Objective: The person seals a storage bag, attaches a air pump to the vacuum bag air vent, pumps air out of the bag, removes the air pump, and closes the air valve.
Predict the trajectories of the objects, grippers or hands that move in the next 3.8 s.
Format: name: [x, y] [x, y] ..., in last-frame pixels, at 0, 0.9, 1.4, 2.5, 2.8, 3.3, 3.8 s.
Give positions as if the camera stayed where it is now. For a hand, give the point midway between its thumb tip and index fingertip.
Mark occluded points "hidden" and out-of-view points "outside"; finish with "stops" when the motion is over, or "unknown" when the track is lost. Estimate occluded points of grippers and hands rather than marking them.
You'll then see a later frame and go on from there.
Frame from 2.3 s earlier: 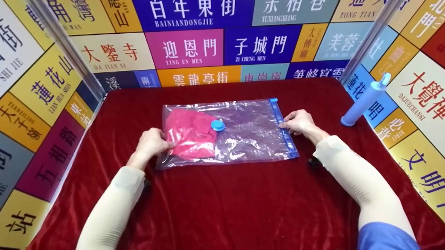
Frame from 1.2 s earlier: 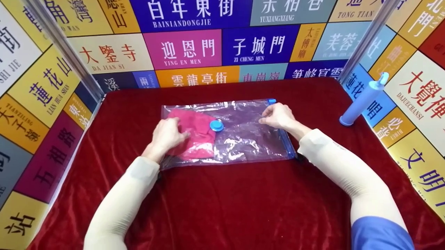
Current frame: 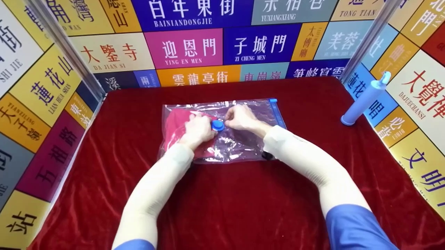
right hand: [231, 119] [222, 123] [226, 123] [220, 122] stops

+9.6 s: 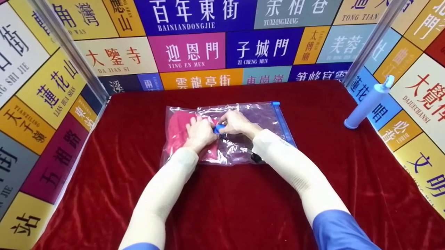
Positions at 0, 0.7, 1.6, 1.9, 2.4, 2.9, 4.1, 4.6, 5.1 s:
round blue valve cap: [220, 127] [220, 126] [220, 126] [220, 126] [220, 127] [219, 127] [227, 122] [232, 121] [241, 121]
right hand: [223, 124] [225, 125] [223, 124] [225, 125] [223, 127] [222, 126] [229, 121] [235, 119] [243, 120]

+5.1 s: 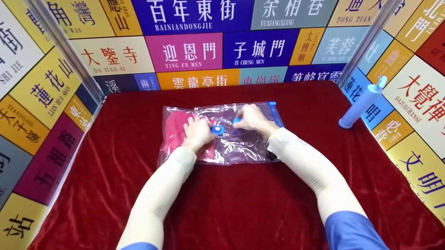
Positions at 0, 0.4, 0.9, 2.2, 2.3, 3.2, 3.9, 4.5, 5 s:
round blue valve cap: [238, 121] [243, 120] [248, 119] [266, 116] [268, 116] [286, 114] [290, 116] stops
right hand: [240, 119] [245, 118] [250, 117] [268, 114] [269, 114] [288, 111] [294, 115] [294, 116] [297, 115]

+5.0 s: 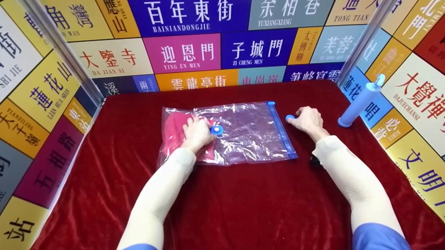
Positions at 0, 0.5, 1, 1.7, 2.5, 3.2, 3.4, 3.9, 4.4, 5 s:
right hand: [296, 114] [303, 107] [312, 95] [334, 76] [369, 71] [376, 84] [372, 87] [361, 94] stops

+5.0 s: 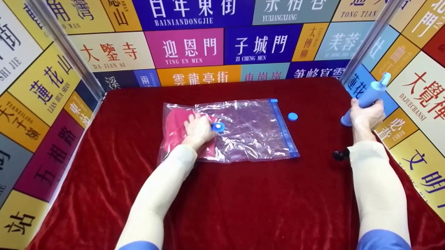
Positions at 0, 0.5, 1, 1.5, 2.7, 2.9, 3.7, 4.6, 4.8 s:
blue hand air pump: [364, 101] [362, 99] [355, 97] [345, 95] [314, 93] [309, 93] [294, 93] [272, 95] [269, 95]
right hand: [364, 95] [362, 94] [356, 92] [346, 90] [315, 88] [310, 89] [295, 90] [273, 93] [269, 93]

